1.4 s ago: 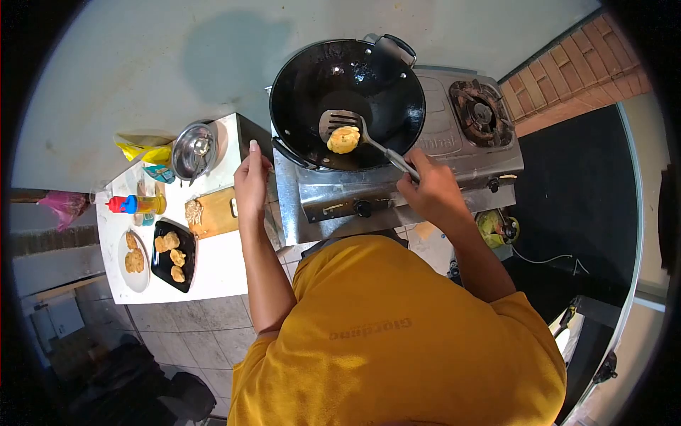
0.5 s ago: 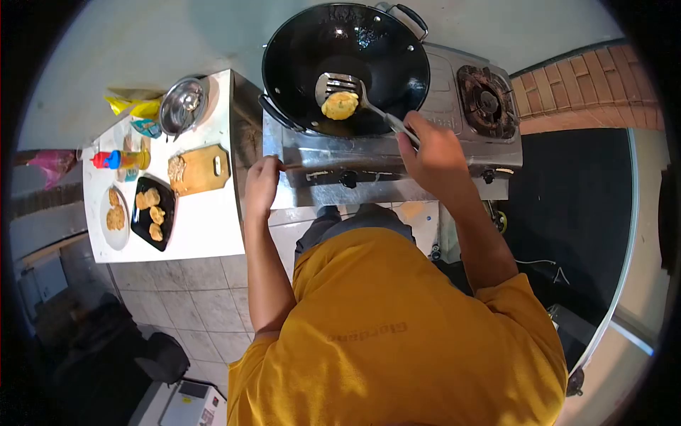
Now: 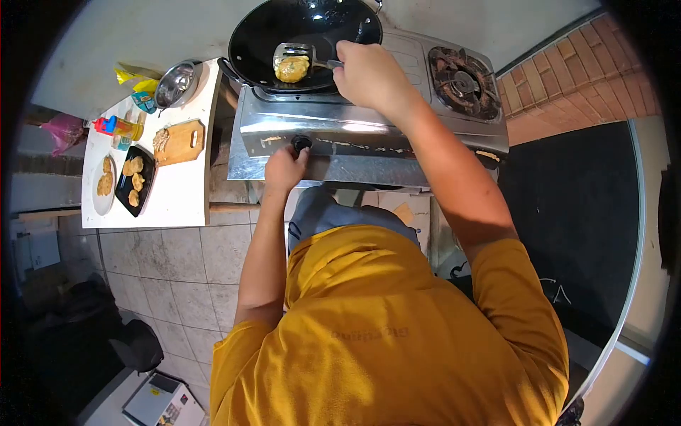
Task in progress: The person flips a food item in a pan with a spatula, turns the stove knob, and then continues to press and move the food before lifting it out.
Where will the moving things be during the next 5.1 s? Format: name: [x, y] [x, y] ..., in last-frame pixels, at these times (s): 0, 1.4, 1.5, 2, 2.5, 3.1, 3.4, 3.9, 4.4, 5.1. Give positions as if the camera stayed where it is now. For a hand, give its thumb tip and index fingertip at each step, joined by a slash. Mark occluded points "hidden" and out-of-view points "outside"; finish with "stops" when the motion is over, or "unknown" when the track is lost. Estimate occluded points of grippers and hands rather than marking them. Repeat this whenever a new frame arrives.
slotted metal spatula: [316, 62] [296, 69] [296, 66] [296, 62] [300, 50] [301, 47] [300, 46] [297, 47] [300, 47] [295, 49]
golden fried fritter: [293, 68] [277, 78] [278, 74] [266, 67] [267, 56] [268, 54] [269, 56] [266, 54] [264, 56] [265, 61]
left hand: [308, 149]/[297, 158] [186, 197]/[184, 209] [178, 196]/[175, 208] [173, 161]/[170, 174] [214, 77]/[211, 93] [220, 68]/[217, 87] [220, 67]/[217, 85] [221, 65]/[220, 83] stops
right hand: [338, 68]/[344, 61] [316, 60]/[327, 54] [317, 60]/[328, 52] [319, 65]/[333, 59] [332, 58]/[336, 53] [335, 59]/[342, 54] [331, 59]/[338, 55] stops

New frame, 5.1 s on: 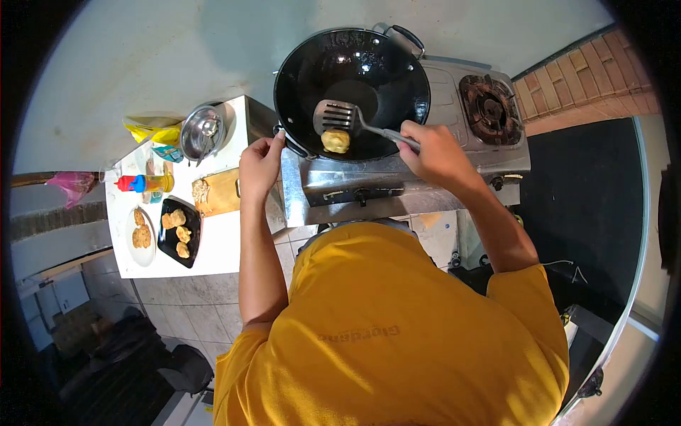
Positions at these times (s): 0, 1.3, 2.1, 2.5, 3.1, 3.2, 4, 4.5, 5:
golden fried fritter: [336, 141] [340, 136] [337, 128] [342, 125] [330, 128] [329, 135] [339, 138] [335, 139] [342, 134]

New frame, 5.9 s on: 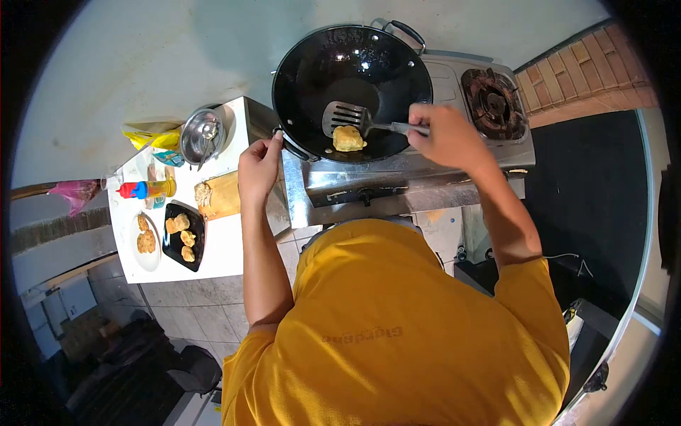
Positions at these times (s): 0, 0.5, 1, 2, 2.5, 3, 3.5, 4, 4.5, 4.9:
slotted metal spatula: [373, 126] [375, 119] [377, 120] [373, 119] [382, 114] [377, 114] [378, 122] [371, 123] stops
golden fried fritter: [348, 138] [345, 136] [351, 140] [348, 140] [355, 136] [351, 138] [346, 136] [339, 136] [343, 125] [347, 125]
right hand: [414, 134]/[419, 126] [416, 113]/[420, 108] [417, 116]/[423, 110] [413, 103]/[419, 101] [422, 97]/[429, 95] [418, 112]/[424, 103] [420, 112]/[426, 109] [418, 113]/[421, 112] [412, 116]/[418, 113] [415, 127]/[420, 123]

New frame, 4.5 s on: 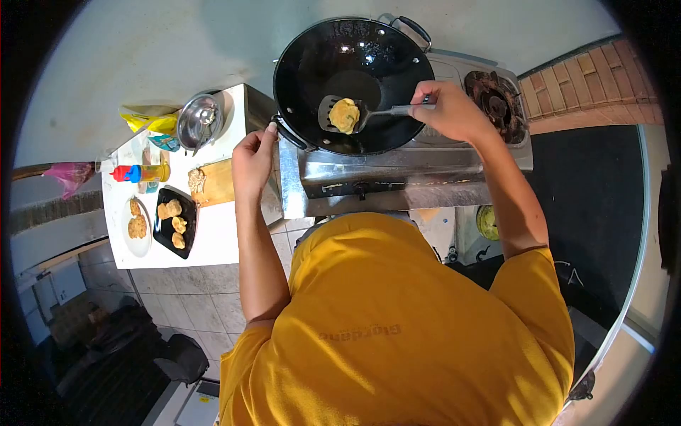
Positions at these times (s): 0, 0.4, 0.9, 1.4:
slotted metal spatula: [371, 114] [374, 118] [370, 82] [368, 71]
golden fried fritter: [344, 116] [348, 116] [342, 81] [337, 68]
right hand: [414, 111]/[420, 109] [416, 122]/[421, 119] [421, 81]/[426, 80] [431, 71]/[432, 74]

